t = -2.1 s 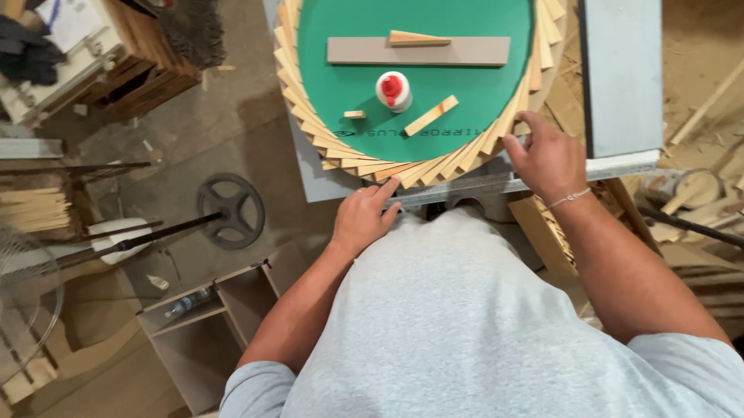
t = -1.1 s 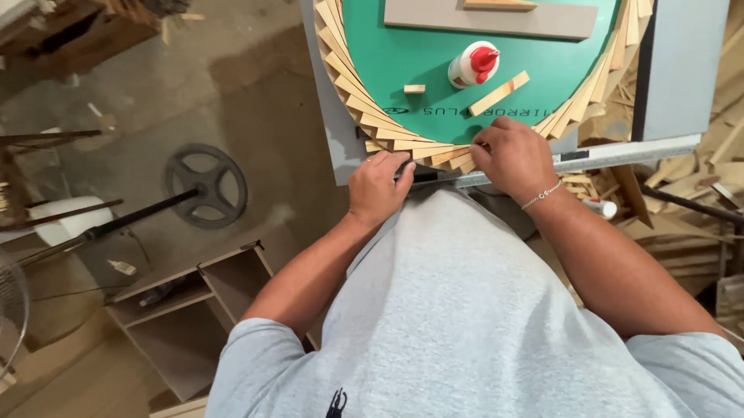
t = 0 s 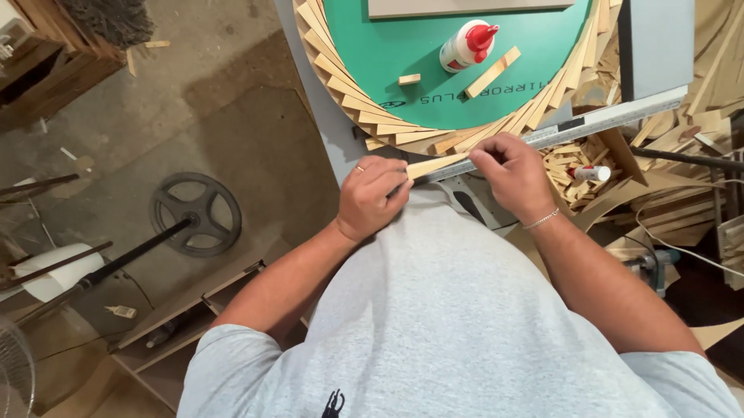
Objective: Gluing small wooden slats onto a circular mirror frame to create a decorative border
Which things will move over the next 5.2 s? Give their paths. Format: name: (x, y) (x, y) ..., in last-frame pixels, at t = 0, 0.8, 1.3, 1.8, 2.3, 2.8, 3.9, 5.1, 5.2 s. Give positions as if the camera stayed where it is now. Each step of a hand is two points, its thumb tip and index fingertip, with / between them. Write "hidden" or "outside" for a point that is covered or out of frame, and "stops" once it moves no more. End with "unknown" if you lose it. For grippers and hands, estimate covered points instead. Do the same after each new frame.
pale tapered wooden slat: (434, 165) (356, 183) (352, 186) (364, 184) (439, 156) (454, 143) (415, 138) stops
left hand: (413, 180)/(408, 181) (334, 195)/(334, 190) (329, 199)/(329, 193) (341, 195)/(341, 193) (421, 174)/(415, 175) (446, 156)/(439, 157) (386, 153)/(380, 149) (284, 77)/(310, 45) (291, 84)/(316, 59)
right hand: (473, 154)/(474, 152) (437, 149)/(445, 146) (429, 149)/(434, 146) (442, 137)/(450, 126) (491, 143)/(499, 143) (480, 157)/(487, 154) (444, 154)/(455, 150) (464, 180)/(469, 179) (463, 179)/(468, 178)

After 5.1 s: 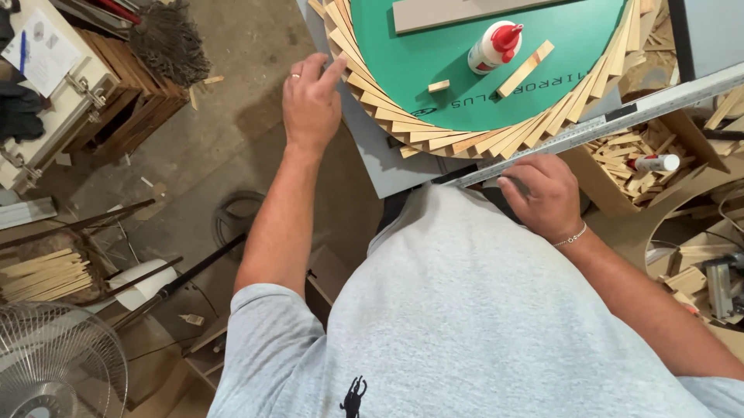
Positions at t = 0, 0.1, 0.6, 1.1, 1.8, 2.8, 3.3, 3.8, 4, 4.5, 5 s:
left hand: (321, 94)/(343, 62) (327, 100)/(349, 74) (353, 126)/(372, 108) (382, 147)/(402, 129) (418, 175)/(442, 148) (430, 171)/(442, 148) (429, 171)/(441, 147) (429, 170)/(441, 147) stops
right hand: (500, 176)/(506, 175) (500, 175)/(505, 174) (496, 175)/(501, 174) (496, 176)/(499, 175) (487, 187)/(493, 185) (492, 182)/(503, 144) (520, 161)/(533, 130) (542, 149)/(562, 119) (554, 140)/(574, 110) (590, 101)/(614, 72) (611, 79)/(625, 52)

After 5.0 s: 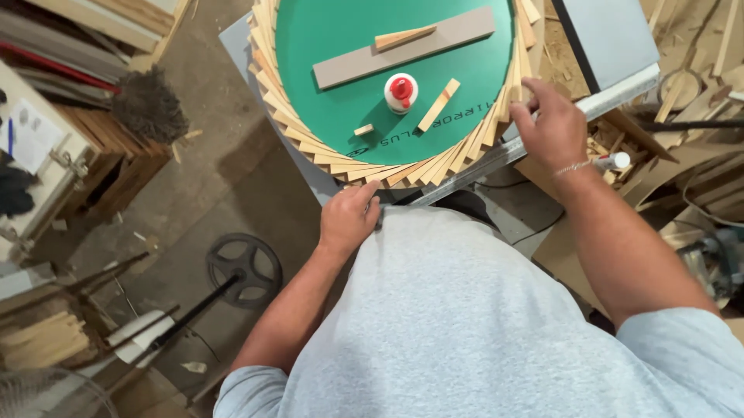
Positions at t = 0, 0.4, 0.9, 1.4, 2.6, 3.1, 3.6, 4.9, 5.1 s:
left hand: (374, 200)/(377, 183) (400, 199)/(396, 192) (421, 212)/(419, 197) (438, 211)/(428, 183) (436, 204)/(429, 187) (459, 202)/(461, 179) (469, 203)/(466, 170) (467, 198)/(469, 165) (465, 204)/(467, 165)
right hand: (514, 107)/(521, 82) (433, 189)/(445, 150) (447, 176)/(445, 140) (494, 87)/(501, 53) (538, 54)/(533, 45) (493, 182)/(483, 168) (493, 180)/(479, 159) (499, 113)/(496, 105) (495, 120)/(493, 109)

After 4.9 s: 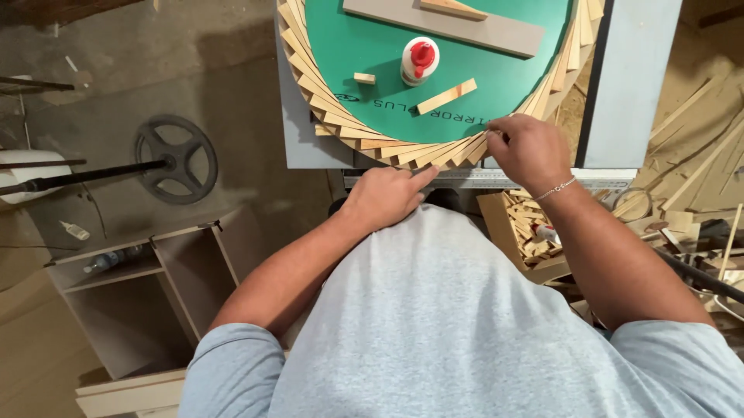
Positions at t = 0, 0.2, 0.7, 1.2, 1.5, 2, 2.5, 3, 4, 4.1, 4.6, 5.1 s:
light pointed wooden wedge: (432, 154) (432, 154) (432, 154) (435, 154) (459, 126) (471, 96) stops
left hand: (419, 196)/(437, 167) (415, 201)/(435, 167) (412, 194)/(422, 163) (405, 194)/(415, 167) (397, 186)/(396, 173) (400, 190)/(401, 173) (437, 202)/(444, 183) (403, 192)/(409, 177) (326, 160)/(328, 155) (327, 153)/(327, 144) (357, 144)/(358, 119) (358, 139)/(359, 119)
right hand: (489, 134)/(489, 126) (482, 139)/(485, 128) (472, 142)/(474, 134) (467, 146)/(470, 140) (498, 116)/(500, 118) (488, 153)/(494, 155) (476, 172)/(482, 172) (472, 172)/(472, 159) (455, 181)/(458, 176) (438, 185)/(441, 178) (381, 175)/(384, 161) (371, 187)/(374, 157)

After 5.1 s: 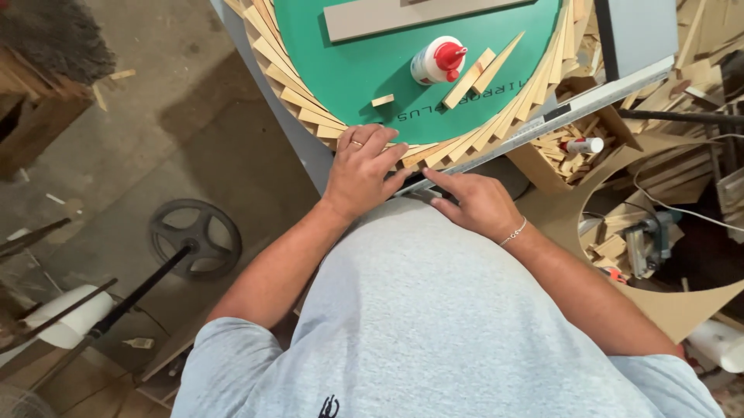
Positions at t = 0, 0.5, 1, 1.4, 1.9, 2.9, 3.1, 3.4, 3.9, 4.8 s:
pale tapered wooden slat: (401, 156) (401, 156) (401, 156) (401, 156) (401, 156) (401, 156) (401, 156) (401, 156) (398, 157) (424, 174)
left hand: (409, 166)/(403, 146) (393, 112)/(384, 87) (410, 178)/(415, 162) (410, 169)/(417, 159) (407, 171)/(412, 162) (389, 192)/(401, 168) (389, 192)/(395, 171) (382, 181)/(381, 167) (377, 185)/(380, 167) (385, 185)/(393, 175)
right hand: (436, 202)/(425, 172) (455, 180)/(456, 168) (425, 175)/(448, 165) (426, 169)/(447, 159) (445, 175)/(461, 161) (435, 193)/(426, 156) (435, 192)/(428, 157) (439, 175)/(441, 143) (444, 162)/(434, 146) (465, 171)/(465, 166)

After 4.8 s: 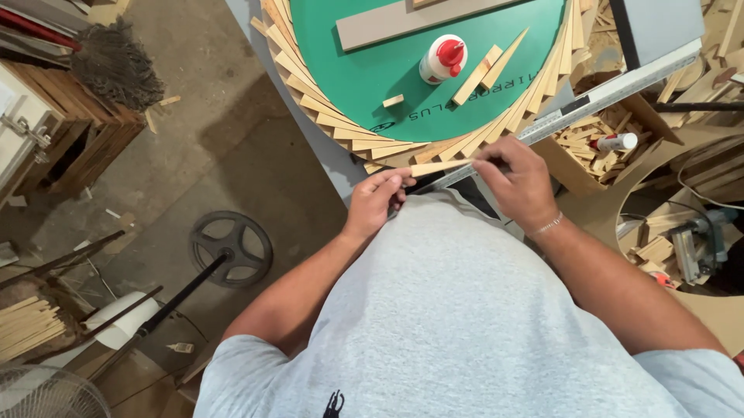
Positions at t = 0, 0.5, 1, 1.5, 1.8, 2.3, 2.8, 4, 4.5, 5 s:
pale tapered wooden slat: (437, 167) (482, 155) (466, 159) (428, 151) (433, 151) (426, 153) (426, 153) (426, 153) hidden hidden
small wooden block: (393, 100) (393, 100) (393, 100) (393, 100) (393, 100) (393, 100) (373, 105) (381, 164) stops
orange-streaked wooden slat: (432, 152) (432, 150) (408, 153) stops
left hand: (398, 179)/(407, 169) (420, 166)/(412, 157) (394, 167)/(386, 159) (406, 177)/(401, 170) (412, 180)/(410, 165) (392, 174)/(385, 163) (369, 118)/(362, 117) (382, 174)/(367, 163) stops
right hand: (476, 160)/(475, 155) (522, 158)/(525, 156) (502, 160)/(503, 157) (461, 138)/(461, 132) (463, 138)/(464, 132) (430, 128)/(434, 122) (415, 152)/(417, 148) (411, 196)/(410, 182) (414, 184)/(410, 161) (420, 177)/(416, 153)

